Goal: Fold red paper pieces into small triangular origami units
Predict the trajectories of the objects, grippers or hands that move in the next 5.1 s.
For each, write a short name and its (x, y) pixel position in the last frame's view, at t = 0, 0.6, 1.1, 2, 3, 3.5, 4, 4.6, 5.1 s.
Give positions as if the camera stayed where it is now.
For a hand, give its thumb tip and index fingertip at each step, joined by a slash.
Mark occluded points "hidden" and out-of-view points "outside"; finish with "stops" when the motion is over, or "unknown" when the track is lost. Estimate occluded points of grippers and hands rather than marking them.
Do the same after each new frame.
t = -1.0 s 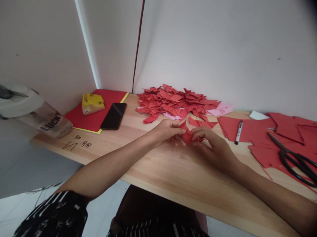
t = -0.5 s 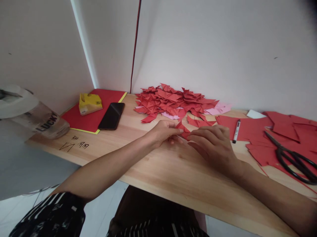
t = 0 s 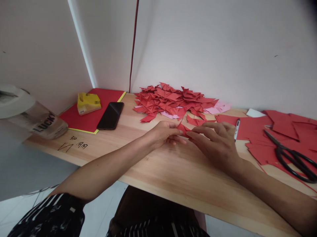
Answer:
small red origami piece: (184, 131) (186, 131) (186, 132) (188, 133) (187, 135) (189, 137) stops
left hand: (187, 132)/(188, 132) (187, 135)/(191, 134) (190, 136)/(191, 136) (187, 138)/(191, 139) (189, 142)/(189, 144) (188, 145)/(189, 146) (190, 144)/(191, 143) (191, 145)/(190, 147) (189, 146)/(191, 149)
right hand: (195, 136)/(189, 134) (194, 134)/(192, 137) (191, 134)/(191, 137) (190, 135)/(192, 138) (190, 137)/(191, 141) (189, 142)/(196, 149) (189, 141)/(201, 148) (190, 140)/(193, 147) (190, 141)/(192, 150)

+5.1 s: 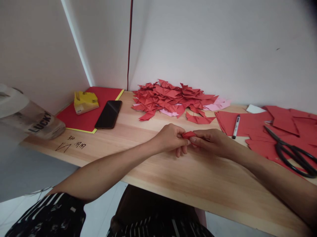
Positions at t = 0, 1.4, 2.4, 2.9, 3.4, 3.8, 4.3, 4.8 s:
small red origami piece: (189, 134) (188, 135) (189, 125) (192, 128) (193, 128) (191, 127) stops
left hand: (188, 144)/(191, 147) (188, 144)/(190, 147) (189, 127)/(187, 130) (192, 138)/(192, 125) (192, 137)/(192, 137) (196, 135)/(192, 134) (191, 133)/(187, 129) (191, 133)/(185, 126)
right hand: (189, 138)/(192, 147) (190, 139)/(188, 146) (191, 134)/(191, 134) (194, 128)/(197, 135) (192, 131)/(195, 136) (192, 131)/(194, 137) (190, 131)/(193, 136) (188, 133)/(189, 136)

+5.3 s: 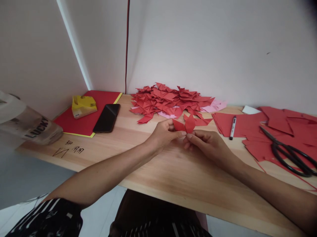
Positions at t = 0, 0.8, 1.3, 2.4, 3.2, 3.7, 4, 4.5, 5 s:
small red origami piece: (186, 127) (185, 131) (185, 131) (185, 133) (179, 138) (182, 135) (182, 133) stops
left hand: (190, 134)/(183, 127) (193, 137)/(183, 138) (192, 136)/(185, 136) (192, 137)/(188, 138) (193, 141)/(186, 138) (191, 141)/(187, 143) (189, 140)/(188, 140) (186, 139)/(187, 143) (185, 138)/(184, 141)
right hand: (187, 136)/(186, 146) (185, 140)/(186, 152) (185, 140)/(187, 152) (186, 138)/(192, 151) (184, 145)/(192, 156) (185, 142)/(194, 154) (187, 141)/(193, 150) (186, 142)/(188, 149) (190, 139)/(198, 148)

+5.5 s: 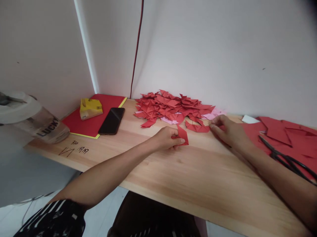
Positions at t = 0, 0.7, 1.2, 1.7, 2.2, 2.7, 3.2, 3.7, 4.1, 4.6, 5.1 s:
creased red paper strip: (198, 128) (188, 86) hidden hidden hidden hidden hidden hidden hidden hidden hidden
left hand: (184, 142)/(184, 145) (184, 143)/(183, 145) (183, 142)/(184, 145) (189, 141)/(186, 146) (189, 139)/(184, 144) (189, 147)/(187, 149) (187, 141)/(185, 145) (188, 139)/(185, 144) (185, 146)/(186, 145) (189, 145)/(185, 146) (189, 142)/(185, 144)
right hand: (211, 126)/(213, 126) (204, 87)/(204, 86) (191, 88)/(188, 88) (186, 136)/(189, 149) (188, 136)/(195, 150) (187, 138)/(192, 151) (188, 139)/(192, 149) (186, 140)/(190, 151) (186, 144)/(190, 151) (186, 143)/(190, 152) (184, 143)/(190, 154)

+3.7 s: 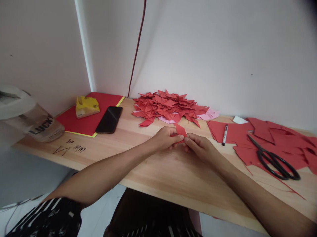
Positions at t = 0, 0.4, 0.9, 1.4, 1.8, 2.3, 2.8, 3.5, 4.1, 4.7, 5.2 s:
small red origami piece: (181, 132) (181, 135) (181, 134) (178, 138) (176, 144) (176, 140) (178, 138) (178, 135) (182, 136) (182, 141) (180, 138)
left hand: (185, 137)/(182, 142) (183, 144)/(184, 143) (186, 142)/(182, 144) (186, 140)/(182, 142) (185, 137)/(180, 142) (183, 134)/(179, 139) (186, 139)/(178, 142) (179, 139)/(178, 142) (186, 134)/(178, 144) (184, 138)/(183, 141) (180, 130)/(178, 137)
right hand: (183, 138)/(186, 148) (183, 142)/(186, 149) (184, 141)/(187, 150) (182, 141)/(186, 151) (181, 144)/(188, 155) (182, 140)/(186, 153) (183, 138)/(186, 149) (185, 136)/(184, 140) (189, 137)/(187, 137) (188, 136)/(186, 136) (189, 135)/(187, 131)

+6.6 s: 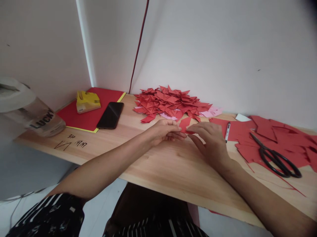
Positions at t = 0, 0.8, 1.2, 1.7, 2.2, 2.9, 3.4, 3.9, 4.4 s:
small red origami piece: (185, 126) (188, 127) (188, 127) (188, 128) (188, 129) (189, 132) (189, 132) (189, 131) (187, 127)
left hand: (183, 129)/(180, 130) (187, 132)/(184, 135) (188, 138)/(186, 138) (188, 134)/(185, 137) (186, 135)/(184, 139) (186, 142)/(183, 145) (188, 143)/(185, 145) (186, 141)/(182, 143) (187, 134)/(183, 138)
right hand: (190, 134)/(187, 132) (190, 132)/(190, 134) (190, 133)/(191, 136) (188, 132)/(190, 131) (188, 134)/(188, 136) (187, 137)/(192, 146) (186, 137)/(190, 145) (185, 137)/(194, 145) (188, 132)/(190, 137)

